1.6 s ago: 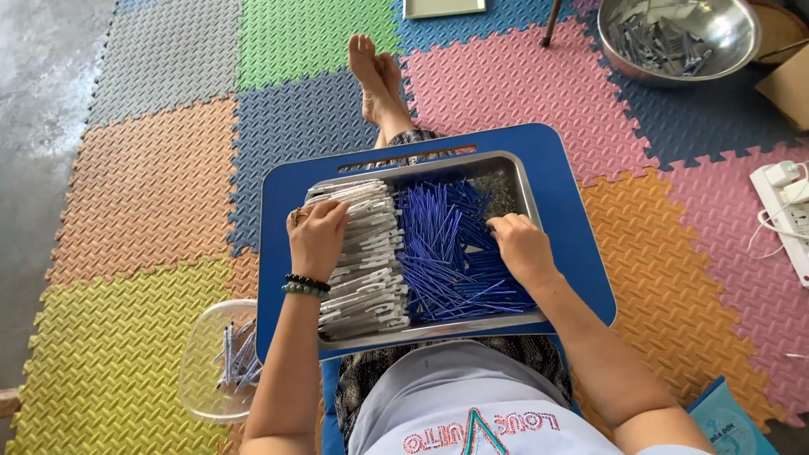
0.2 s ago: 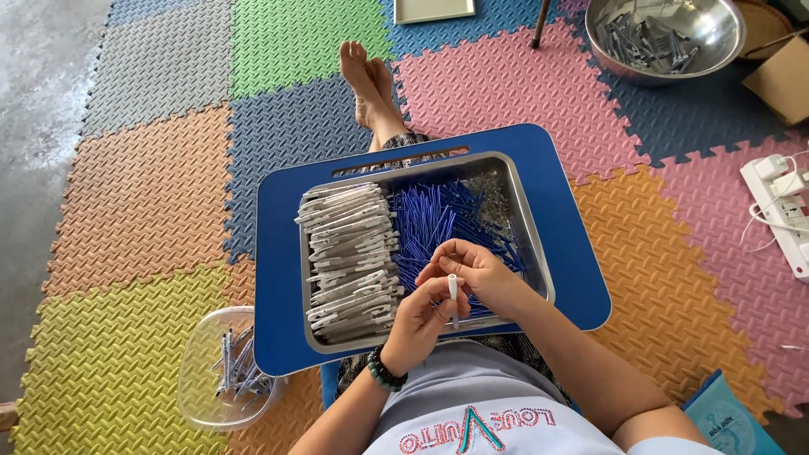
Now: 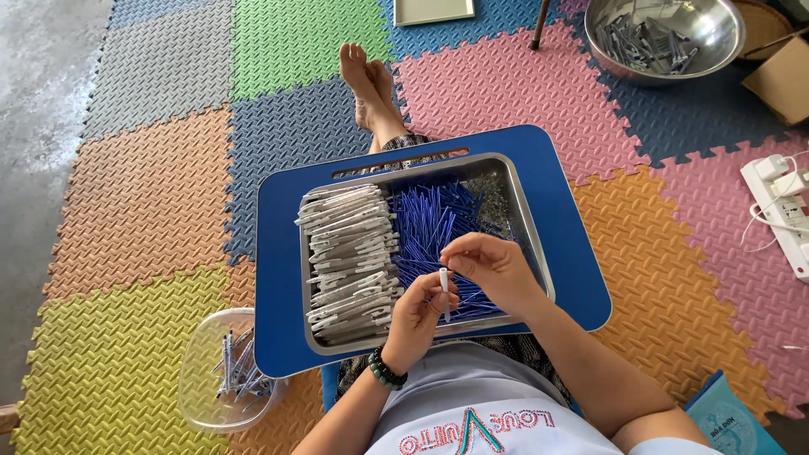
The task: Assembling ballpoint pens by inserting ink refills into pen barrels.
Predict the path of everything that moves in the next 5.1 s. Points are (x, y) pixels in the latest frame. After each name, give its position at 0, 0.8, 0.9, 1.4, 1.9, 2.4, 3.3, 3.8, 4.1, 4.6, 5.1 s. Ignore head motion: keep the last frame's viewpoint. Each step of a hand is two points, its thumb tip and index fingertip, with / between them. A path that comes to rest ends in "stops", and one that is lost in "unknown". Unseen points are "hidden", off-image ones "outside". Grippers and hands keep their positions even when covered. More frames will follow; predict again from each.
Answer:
right hand: (450, 262)/(445, 253) (446, 275)/(441, 266) (449, 277)/(446, 268) (453, 279)/(450, 275) (499, 222)/(499, 219) (517, 222)/(520, 221) (531, 240)/(524, 227) (542, 243)/(532, 237) (546, 241)/(534, 238) (527, 230)/(532, 230) (521, 229)/(523, 228)

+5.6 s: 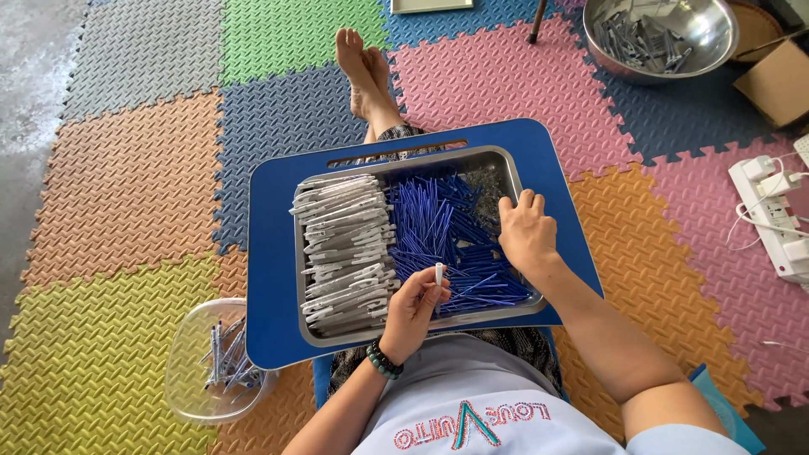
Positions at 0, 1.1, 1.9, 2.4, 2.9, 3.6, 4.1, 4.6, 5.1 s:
white pen barrel: (439, 278) (436, 276) (434, 276) (435, 279) (438, 281) (440, 281) (434, 282) (426, 274) (409, 261)
blue pen clicker with clip: hidden hidden hidden hidden hidden hidden (461, 241) (449, 216) (441, 233)
left hand: (436, 287)/(444, 265) (439, 287)/(442, 267) (430, 286)/(434, 262) (431, 288)/(437, 264) (434, 291)/(439, 267) (440, 294)/(443, 271) (435, 290)/(429, 258) (422, 277)/(420, 242) (405, 272)/(409, 239)
right hand: (514, 219)/(513, 219) (522, 225)/(530, 216) (461, 217)/(462, 209) (456, 215)/(456, 207) (456, 232)/(458, 225) (450, 261)/(453, 239) (459, 254)/(449, 232) (447, 222)/(446, 194) (435, 241)/(429, 231)

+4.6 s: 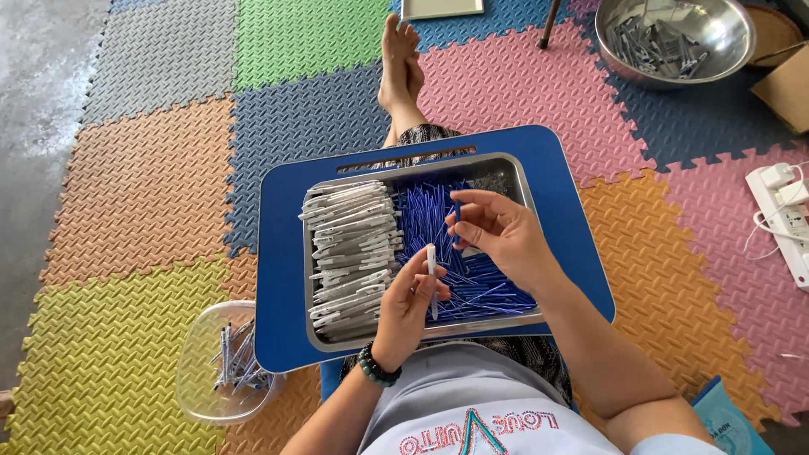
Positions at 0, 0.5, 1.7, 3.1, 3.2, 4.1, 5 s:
white pen barrel: (432, 276) (416, 263) (434, 286) (430, 271) (430, 272) (216, 289) hidden
blue pen clicker with clip: (456, 219) (448, 235) (466, 216) (446, 227) (445, 229) hidden hidden
left hand: (429, 279)/(427, 244) (412, 274)/(416, 240) (435, 295)/(440, 262) (422, 286)/(432, 271) (424, 287)/(434, 272) (224, 314)/(221, 301) (336, 249)/(340, 242)
right hand: (455, 225)/(454, 196) (442, 243)/(436, 234) (465, 237)/(469, 200) (450, 211)/(448, 215) (450, 213)/(448, 218) (498, 199)/(498, 191) (486, 221)/(491, 222)

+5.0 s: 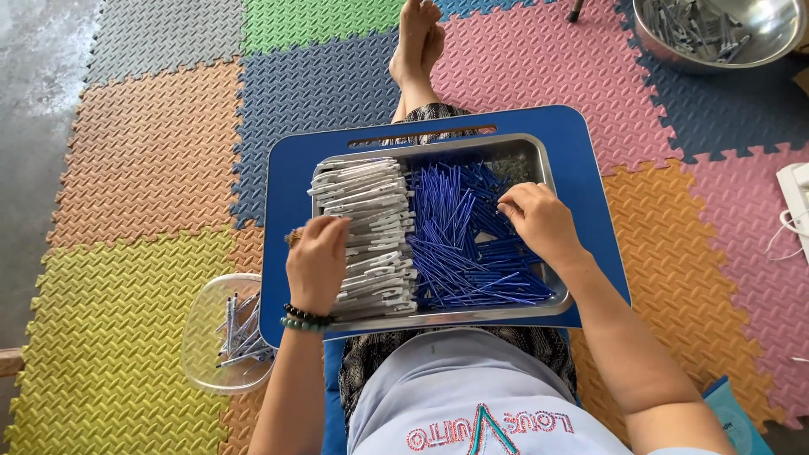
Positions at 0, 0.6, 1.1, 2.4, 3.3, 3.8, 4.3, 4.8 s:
white pen barrel: hidden (351, 216) (361, 206) (433, 271) (446, 262) (442, 267) (442, 265) (451, 268)
left hand: (345, 228)/(349, 222) (334, 220)/(329, 214) (347, 208)/(340, 194) (437, 260)/(432, 249) (451, 270)/(451, 246) (449, 273)/(437, 237) (447, 278)/(448, 245) (453, 284)/(453, 250)
right hand: (501, 206)/(505, 207) (508, 201)/(509, 203) (500, 208)/(507, 200) (477, 199)/(483, 205) (472, 207)/(470, 199) (480, 183)/(480, 179) (499, 197)/(489, 182) (498, 217)/(494, 205)

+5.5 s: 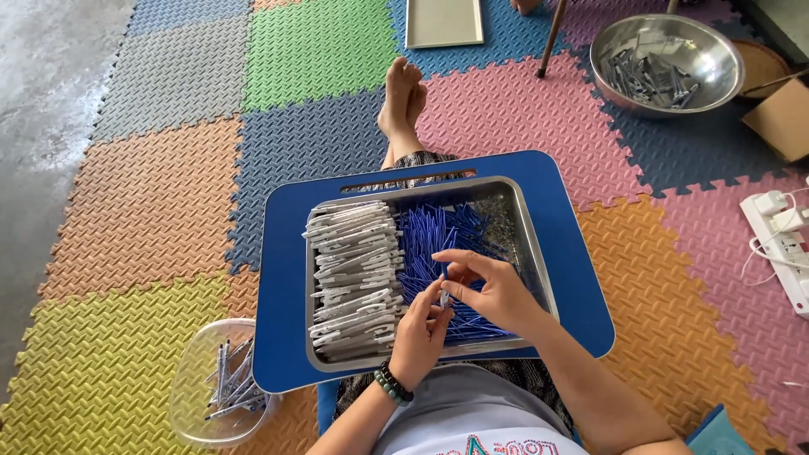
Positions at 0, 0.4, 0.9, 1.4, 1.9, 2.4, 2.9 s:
white pen barrel: (445, 300) (441, 305) (444, 300) (438, 287) (433, 281) (429, 289) (428, 289)
blue pen clicker with clip: (444, 272) (445, 272) (446, 272) (449, 253) (446, 249) (445, 251) (441, 255)
left hand: (449, 313)/(444, 279) (449, 316)/(441, 283) (450, 313)/(441, 283) (441, 291)/(442, 272) (427, 295)/(431, 282) (427, 298)/(431, 289) (425, 303)/(431, 294)
right hand: (446, 291)/(435, 259) (419, 282)/(409, 248) (442, 288)/(437, 255) (454, 241)/(452, 238) (450, 235)/(450, 239) (448, 238)/(449, 248) (445, 245)/(438, 247)

